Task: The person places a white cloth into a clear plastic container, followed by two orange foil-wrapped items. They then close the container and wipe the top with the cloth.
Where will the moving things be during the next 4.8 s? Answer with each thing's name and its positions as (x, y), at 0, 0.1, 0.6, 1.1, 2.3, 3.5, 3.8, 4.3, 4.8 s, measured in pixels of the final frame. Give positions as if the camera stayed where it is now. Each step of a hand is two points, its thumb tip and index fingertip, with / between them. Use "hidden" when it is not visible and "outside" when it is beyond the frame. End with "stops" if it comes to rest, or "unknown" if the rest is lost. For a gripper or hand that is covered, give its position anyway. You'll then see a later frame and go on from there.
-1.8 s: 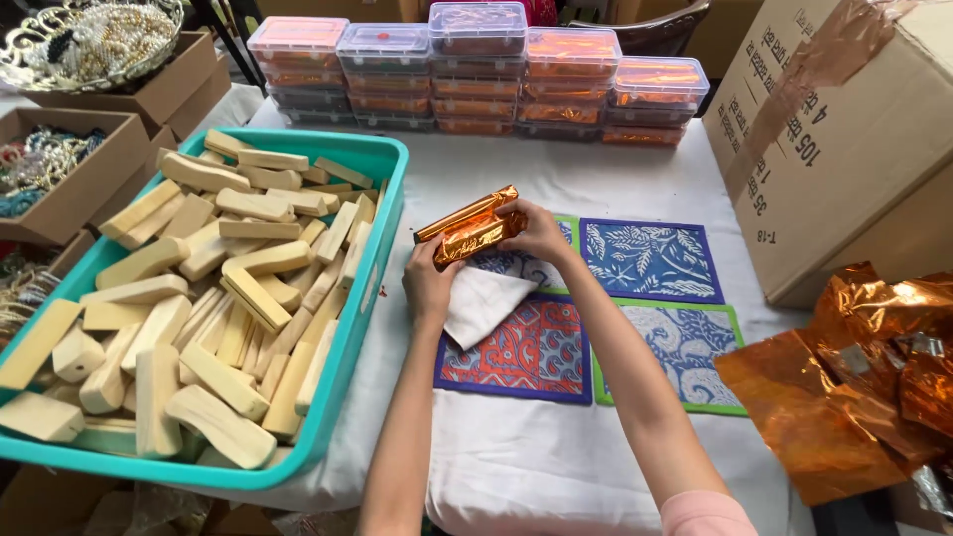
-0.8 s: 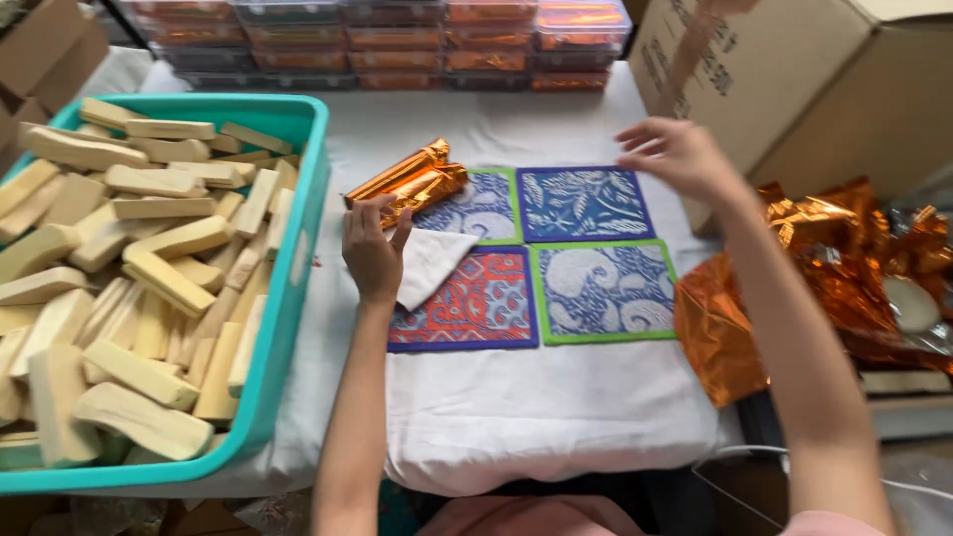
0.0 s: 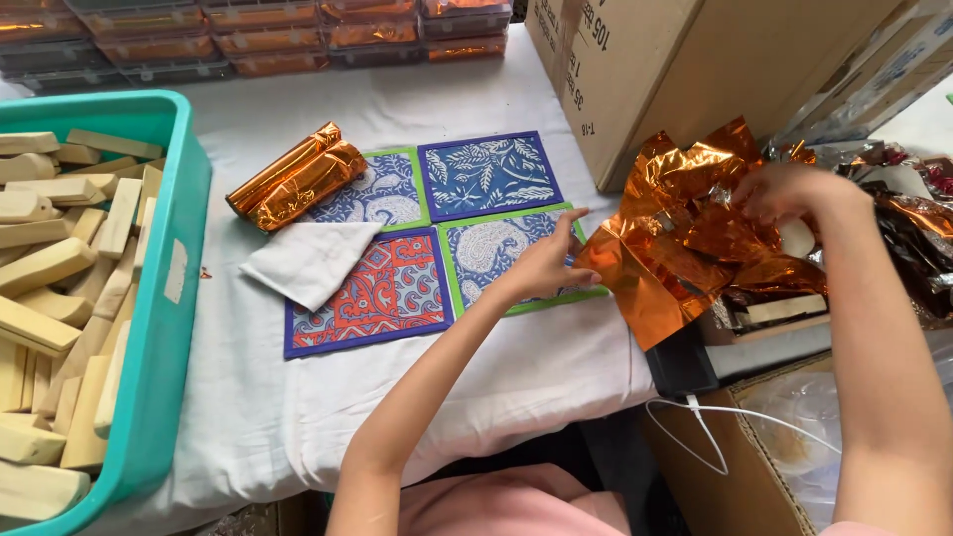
orange foil-wrapped bar: (310, 188) (310, 188) (310, 188) (310, 188) (310, 188) (310, 188) (321, 180) (327, 170) (335, 174)
white cloth: (310, 261) (310, 261) (310, 261) (310, 261) (329, 258) (215, 283) stops
loose orange and silver foil sheets: (692, 238) (696, 233) (750, 222) (778, 255) (770, 226) stops
left hand: (598, 282)/(583, 210) (611, 266)/(594, 203) (747, 256)/(750, 231) (746, 286)/(728, 230) (393, 212)/(390, 208) (273, 206)/(259, 198) (336, 217)/(330, 197) (332, 193)/(316, 169) (330, 195)/(304, 161)
right hand: (760, 220)/(735, 205) (776, 227)/(755, 209) (802, 274)/(802, 237) (817, 268)/(821, 212) (463, 118)/(477, 94) (459, 234)/(460, 229) stops

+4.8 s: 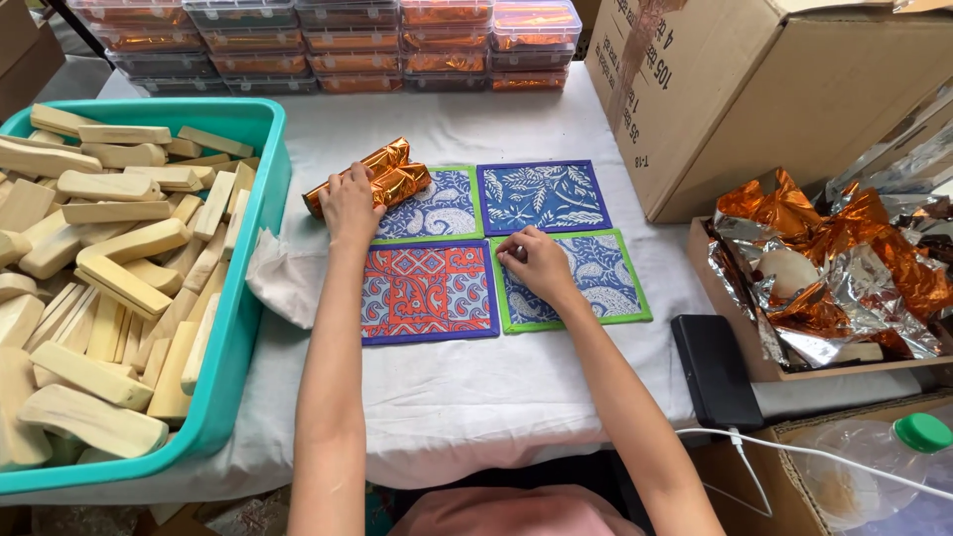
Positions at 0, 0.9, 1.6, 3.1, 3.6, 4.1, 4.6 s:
orange foil-wrapped bar: (390, 188) (419, 197) (421, 181) (386, 192) (382, 190) (383, 178) (386, 183)
left hand: (382, 207)/(363, 174) (411, 211)/(383, 185) (395, 211)/(382, 209) (369, 217)/(335, 196) (366, 206)/(331, 198) (399, 193)/(386, 184) (530, 275)/(525, 228)
right hand: (500, 256)/(500, 251) (423, 184)/(424, 151) (432, 156)/(436, 169) (399, 173)/(430, 163) (416, 172)/(441, 154) (509, 168)/(515, 154) (490, 214)/(492, 190)

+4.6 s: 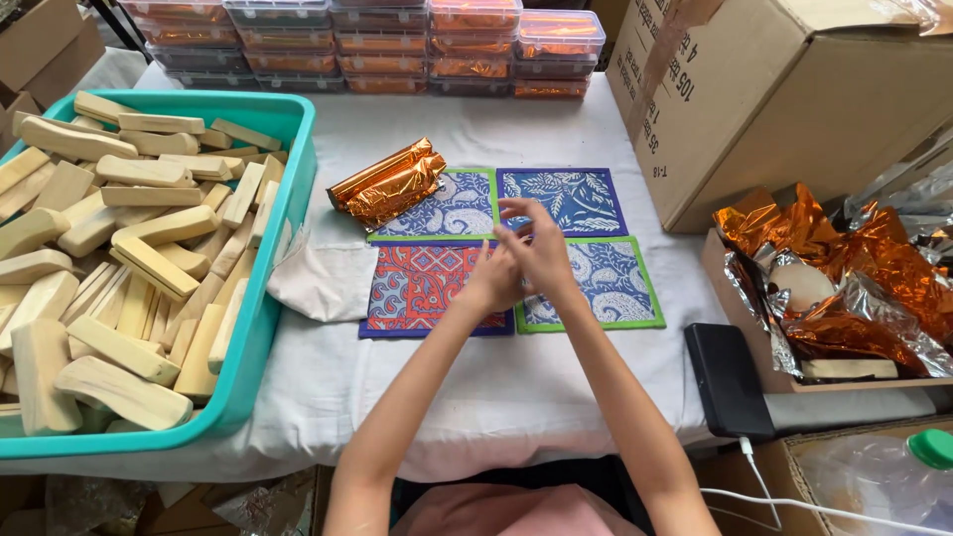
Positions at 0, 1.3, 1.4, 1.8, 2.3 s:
left hand: (539, 288)/(535, 240) (536, 389)/(520, 365) (516, 436)/(503, 413) (496, 470)/(476, 470) (475, 491)/(470, 486)
right hand: (501, 225)/(504, 201) (494, 250)/(507, 214) stops

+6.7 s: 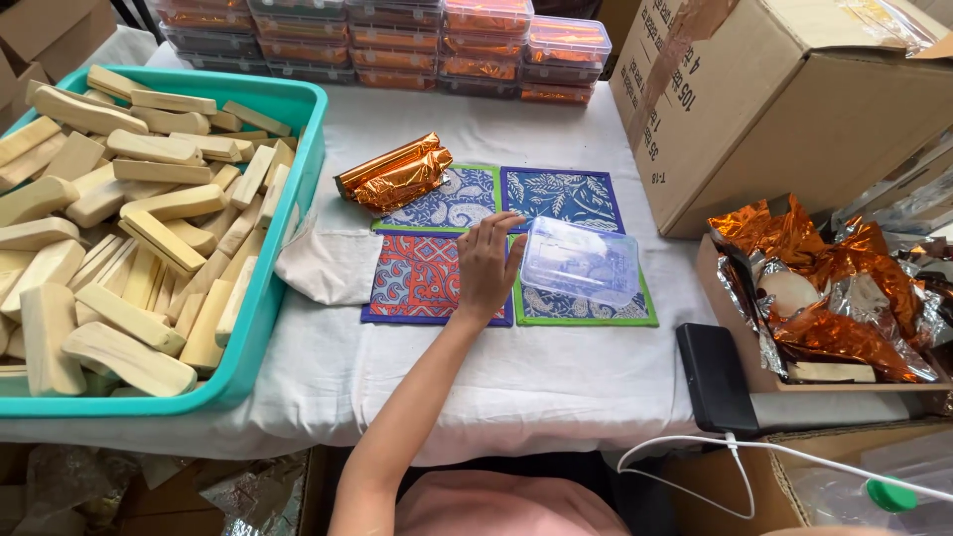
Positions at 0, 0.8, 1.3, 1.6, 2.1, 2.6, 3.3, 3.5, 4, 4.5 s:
clear plastic hinged container: (579, 262) (560, 253) (500, 203) (508, 218) (520, 232) (521, 232) (509, 209) (526, 227) (515, 232) (503, 253)
left hand: (525, 237)/(519, 219) (516, 243)/(502, 250) (517, 233)/(486, 201) (529, 244)/(529, 223) (486, 217)/(466, 197) (498, 223)/(467, 196) (524, 238)/(491, 210) (526, 241)/(509, 227) (472, 208)/(486, 210) (438, 204)/(443, 209)

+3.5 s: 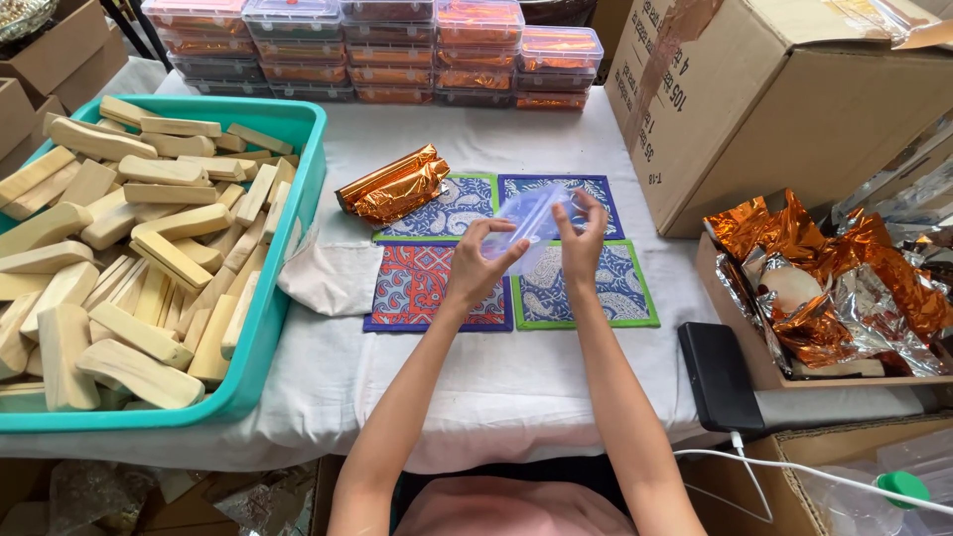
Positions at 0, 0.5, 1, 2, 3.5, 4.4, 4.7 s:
white cloth: (328, 277) (328, 277) (328, 277) (328, 277) (309, 276) (495, 282) (502, 286)
clear plastic hinged container: (527, 229) (517, 235) (505, 256) (515, 244) (511, 237) (507, 226) (507, 226)
left hand: (526, 243)/(510, 230) (472, 212)/(488, 214) (440, 210)/(446, 215) (509, 254)/(475, 217) (349, 255)/(334, 229) (509, 259)/(508, 220) (517, 260)/(508, 222)
right hand: (559, 204)/(567, 195) (562, 210)/(577, 188) (543, 226)/(545, 216) (541, 243)/(562, 209) (560, 243)/(550, 214) (512, 281)/(506, 220) (505, 279)/(501, 231)

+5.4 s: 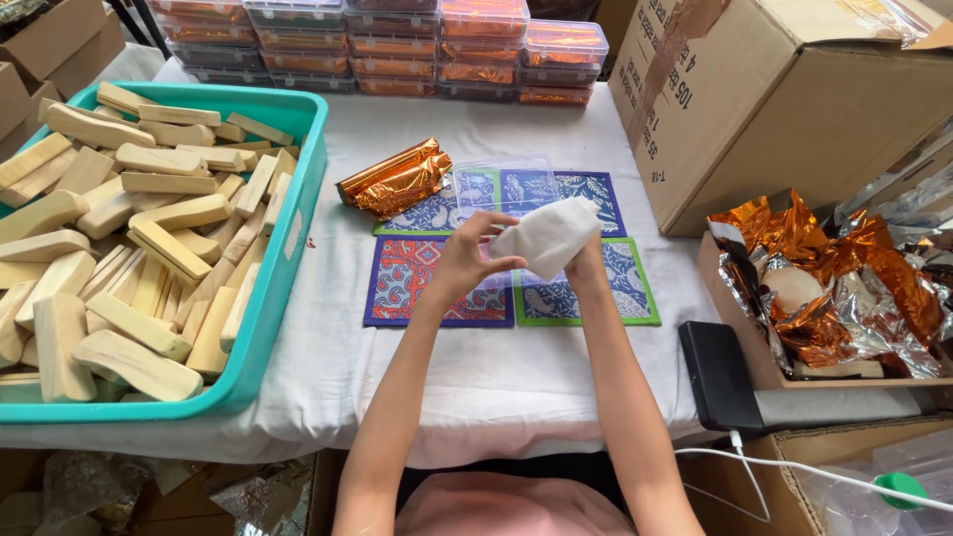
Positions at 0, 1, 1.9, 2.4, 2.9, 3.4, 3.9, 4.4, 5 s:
white cloth: (548, 237) (528, 238) (538, 246) (539, 244) (517, 256) (491, 264) (548, 259) (544, 242) (535, 257)
clear plastic hinged container: (508, 220) (508, 220) (512, 240) stops
left hand: (521, 260)/(515, 222) (478, 212)/(486, 201) (481, 237)/(464, 205) (468, 237)/(451, 200) (467, 234)/(455, 203) stops
right hand: (566, 212)/(558, 208) (556, 220)/(548, 206) (559, 234)/(553, 209) (538, 237)/(538, 234) (477, 255)/(472, 240) (495, 270)/(483, 273) (547, 264)/(542, 268) (513, 236)/(511, 238) (492, 260)/(479, 258)

